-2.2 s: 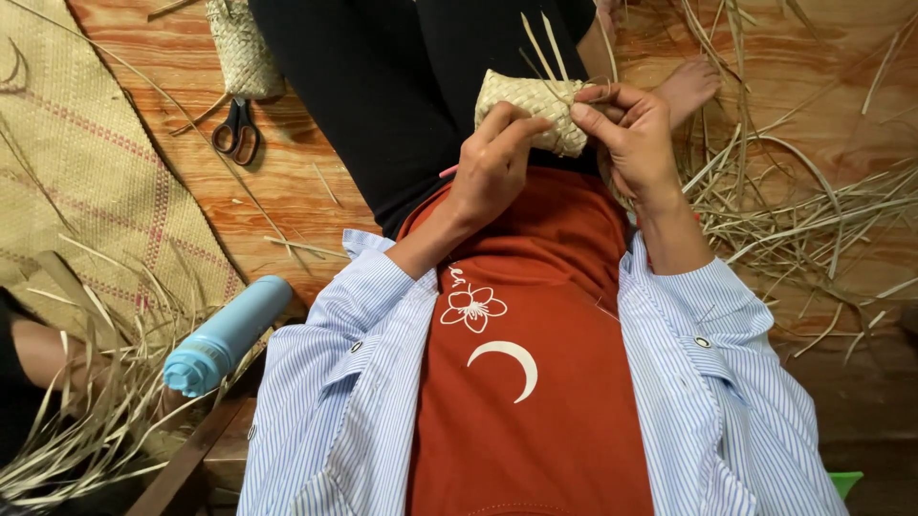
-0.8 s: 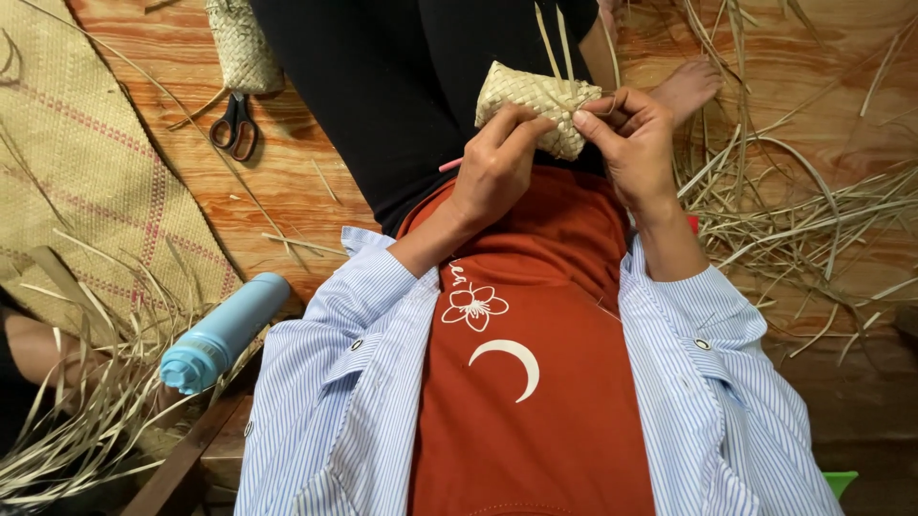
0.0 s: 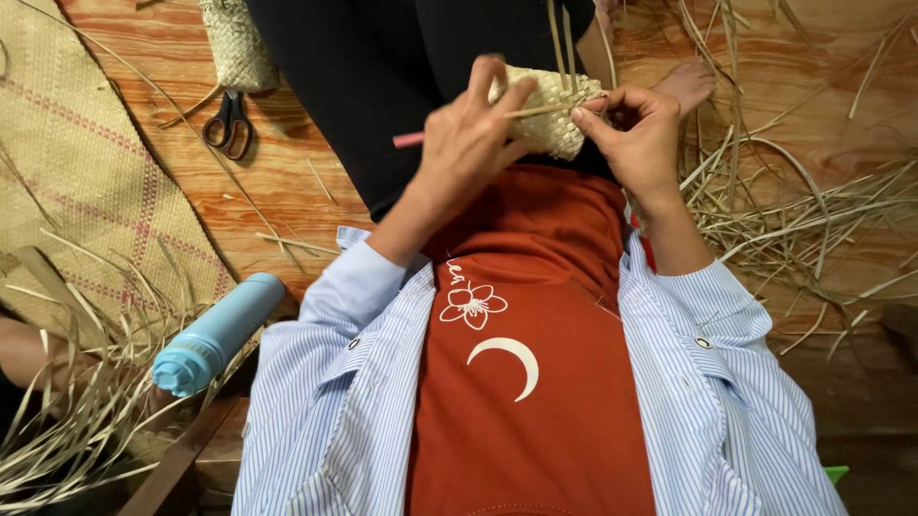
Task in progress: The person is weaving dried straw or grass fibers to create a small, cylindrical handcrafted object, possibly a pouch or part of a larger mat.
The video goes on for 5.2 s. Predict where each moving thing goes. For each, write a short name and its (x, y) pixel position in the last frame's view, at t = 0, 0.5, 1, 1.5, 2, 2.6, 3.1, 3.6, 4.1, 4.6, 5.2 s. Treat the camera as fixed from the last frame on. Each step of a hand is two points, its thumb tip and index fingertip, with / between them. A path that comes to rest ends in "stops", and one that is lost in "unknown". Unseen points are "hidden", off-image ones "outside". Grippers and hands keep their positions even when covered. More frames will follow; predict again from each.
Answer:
small woven straw pouch with braided strap: (544, 110) (549, 110) (554, 101) (556, 124) (550, 129) (548, 140) (543, 144) (531, 150) (528, 150) (524, 152) (521, 156)
thin pink-handled weaving tool: (423, 138) (439, 127) (435, 153) (438, 92) (444, 93) hidden hidden (452, 142) (460, 142) (464, 151) (454, 154)
left hand: (530, 137)/(528, 78) (537, 144)/(549, 80) (544, 141)/(525, 76) (560, 98)/(548, 82) (548, 100)/(556, 87) (552, 112)/(556, 100) (541, 119)/(541, 111) (544, 116)/(530, 103) (533, 121)/(532, 92) (530, 119)/(525, 91) (531, 49)/(513, 110)
right hand: (576, 116)/(585, 110) (581, 104)/(590, 99) (585, 113)/(639, 62) (584, 109)/(593, 33) (570, 123)/(585, 50) (572, 136)/(578, 72) (564, 140)/(571, 81) (549, 133)/(561, 111) (555, 139)/(552, 123) (551, 133)/(543, 120) (541, 148)/(543, 135)

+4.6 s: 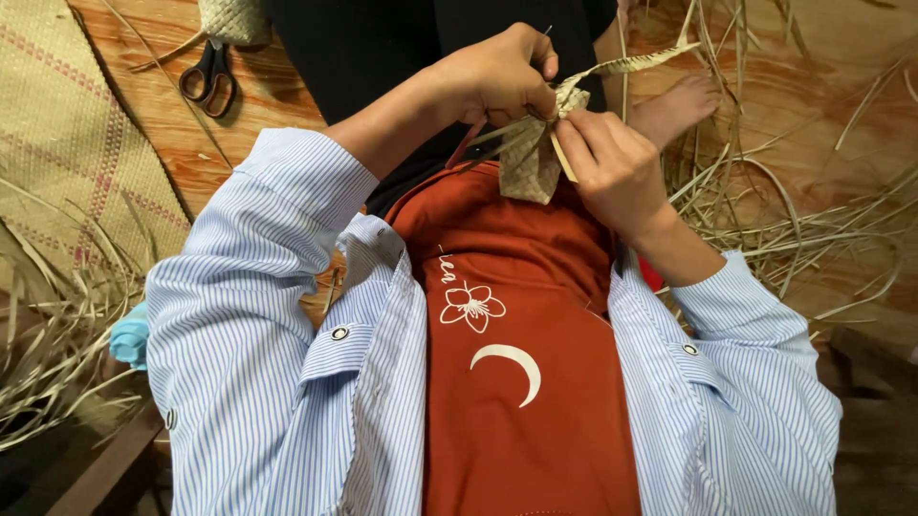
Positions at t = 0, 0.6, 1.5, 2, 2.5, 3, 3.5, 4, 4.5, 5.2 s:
small woven straw pouch with braided strap: (536, 146) (535, 150) (541, 152) (543, 150) (546, 149) (550, 143) (560, 163) (569, 158) (567, 150) (579, 132)
thin pink-handled weaving tool: (472, 136) (466, 139) (466, 133) (470, 137) (474, 137) (472, 130) (474, 113) (488, 131) (504, 152) (510, 141)
left hand: (546, 111)/(546, 81) (566, 38)/(534, 100) (563, 108)/(547, 122) (565, 133)/(566, 123) (566, 128)/(563, 124) (569, 101)/(560, 117) (604, 128)/(588, 123) (597, 117)/(594, 77) (590, 103)/(582, 126) (584, 86)/(589, 109)
right hand: (569, 131)/(563, 116) (555, 144)/(559, 131) (582, 212)/(584, 196) (569, 154)/(577, 158) (567, 162)/(567, 157) (582, 162)/(587, 157) (599, 151)/(614, 102) (609, 128)/(623, 149) (604, 125)/(612, 148) (613, 126)/(623, 158)

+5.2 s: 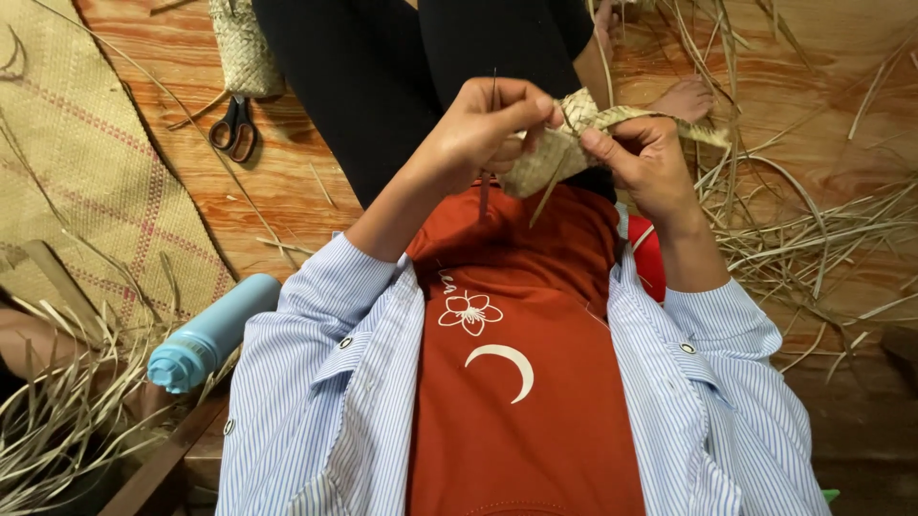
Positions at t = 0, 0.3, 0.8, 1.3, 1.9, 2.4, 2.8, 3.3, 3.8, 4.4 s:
small woven straw pouch with braided strap: (552, 148) (566, 125) (560, 126) (556, 145) (570, 153) (570, 162) (565, 156) (564, 154) (561, 156) (560, 163)
thin pink-handled weaving tool: (488, 161) (479, 179) (498, 192) (497, 176) (486, 200) (507, 205) (488, 196) (467, 187) (459, 192) hidden
left hand: (545, 105)/(554, 125) (546, 147)/(549, 163) (566, 121)/(577, 138) (562, 119)/(571, 140) (558, 159)/(559, 176) (555, 154)/(555, 145) (553, 143)/(555, 137) (540, 137)/(551, 129) (543, 148)/(550, 145) (542, 163)/(536, 163)
right hand: (587, 139)/(601, 167) (588, 123)/(606, 165) (570, 128)/(581, 150) (584, 144)/(581, 144) (591, 138)/(603, 161) (580, 148)/(613, 173) (592, 131)/(600, 110) (572, 157)/(581, 152) (568, 154)/(575, 152) (588, 136)/(605, 103)

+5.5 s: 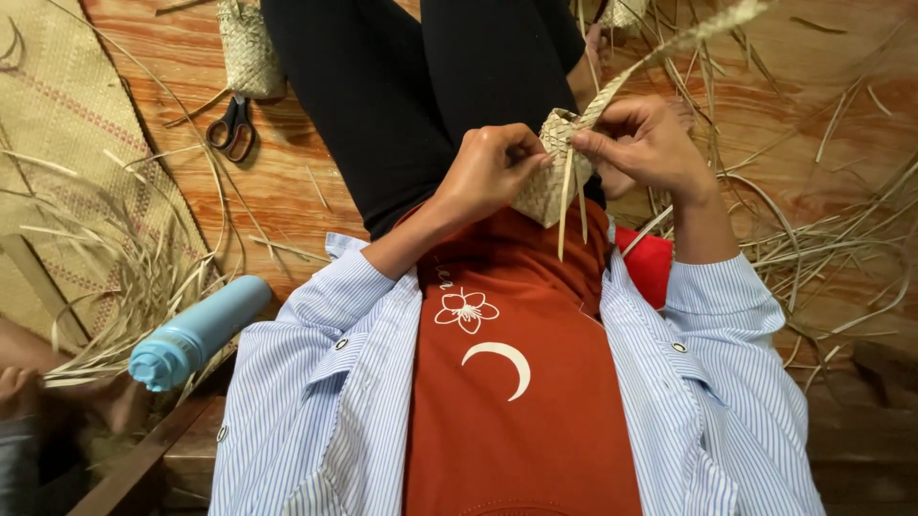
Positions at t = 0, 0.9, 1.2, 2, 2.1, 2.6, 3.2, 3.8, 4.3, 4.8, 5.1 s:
left hand: (548, 164)/(543, 162) (569, 172)/(539, 175) (570, 182)/(535, 168) (560, 167)/(538, 164) (556, 166)/(539, 165) (566, 182)/(534, 168) (563, 169)/(537, 175) (545, 182)/(543, 193) (543, 184)/(533, 202) (531, 177)/(530, 177) (531, 171)/(526, 175)
right hand: (578, 145)/(587, 150) (565, 132)/(568, 132) (565, 126)/(573, 140) (575, 162)/(559, 133) (579, 163)/(559, 134) (577, 154)/(564, 126) (574, 140)/(557, 124) (574, 152)/(569, 129) (575, 174)/(561, 121) (577, 175)/(561, 128) (591, 166)/(565, 120)

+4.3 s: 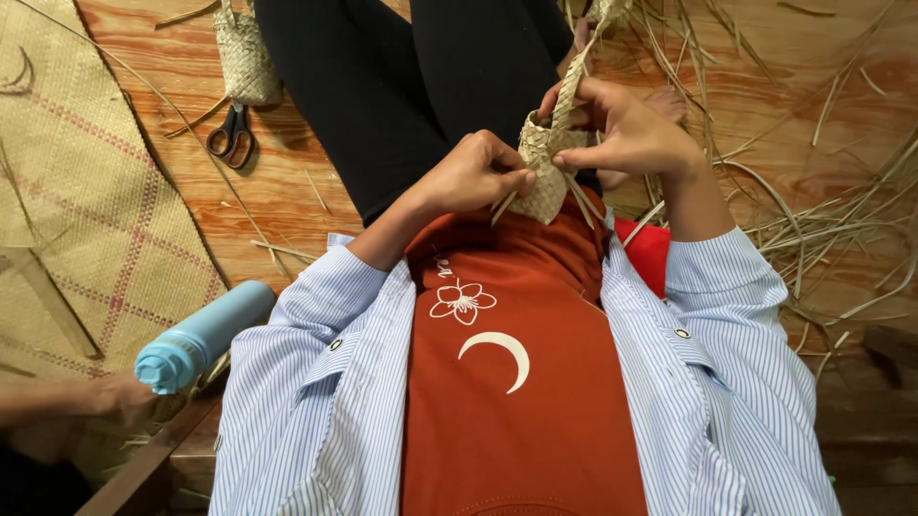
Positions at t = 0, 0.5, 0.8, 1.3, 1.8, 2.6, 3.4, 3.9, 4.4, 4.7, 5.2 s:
small woven straw pouch with braided strap: (546, 168) (545, 167) (549, 167) (548, 147) (545, 139) (540, 128) (547, 152) (552, 112) (550, 129) (542, 129) (540, 125)
thin pink-handled weaving tool: (499, 209) hidden hidden hidden hidden hidden (507, 202) (470, 188) (437, 175) (431, 172) (441, 175)
left hand: (531, 178)/(522, 196) (518, 171)/(518, 171) (518, 165)/(514, 170) (546, 175)/(521, 181) (537, 172)/(524, 196) (547, 175)/(531, 196) (537, 115)/(538, 105) (514, 146)/(547, 147) (519, 147)/(539, 141) (510, 144)/(532, 144) (519, 142)/(535, 144)
right hand: (563, 166)/(545, 114) (564, 167)/(546, 120) (578, 157)/(549, 113) (565, 143)/(550, 99) (562, 136)/(553, 93) (564, 137)/(558, 94) (566, 129)/(568, 109) (585, 102)/(602, 90) (574, 124)/(595, 124) (571, 126)/(588, 124) (570, 122)/(588, 117)

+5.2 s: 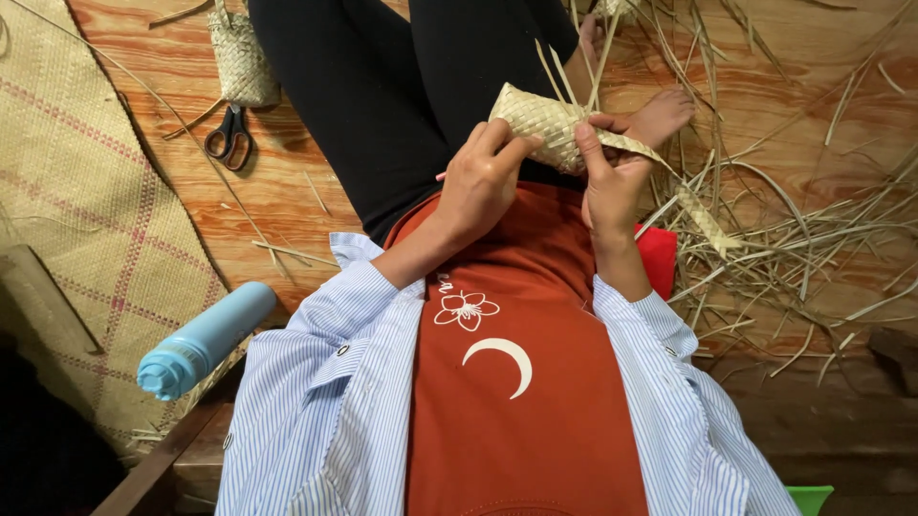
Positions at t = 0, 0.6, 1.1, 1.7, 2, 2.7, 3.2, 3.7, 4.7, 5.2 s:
small woven straw pouch with braided strap: (544, 128) (530, 132) (530, 161) (533, 162) (533, 165) (530, 179) (525, 185) (528, 178) (526, 148) (518, 148)
thin pink-handled weaving tool: (443, 176) (435, 180) (449, 206) (439, 202) (433, 200) hidden hidden hidden hidden hidden
left hand: (523, 144)/(538, 147) (518, 153)/(531, 132) (528, 168)/(528, 165) (531, 173)/(535, 155) (524, 168)/(532, 159) (508, 183)/(529, 176) (491, 189)/(512, 178) (495, 184)/(503, 169) (513, 171)/(520, 153) (512, 162)/(508, 152)
right hand: (573, 124)/(592, 120) (630, 342)/(577, 261) (566, 143)/(571, 125) (578, 129)/(572, 130) (575, 147)/(588, 156) (565, 153)/(573, 160) (562, 169)/(570, 171) (553, 186)/(579, 135) (556, 145)/(563, 155) (543, 139)/(546, 141)

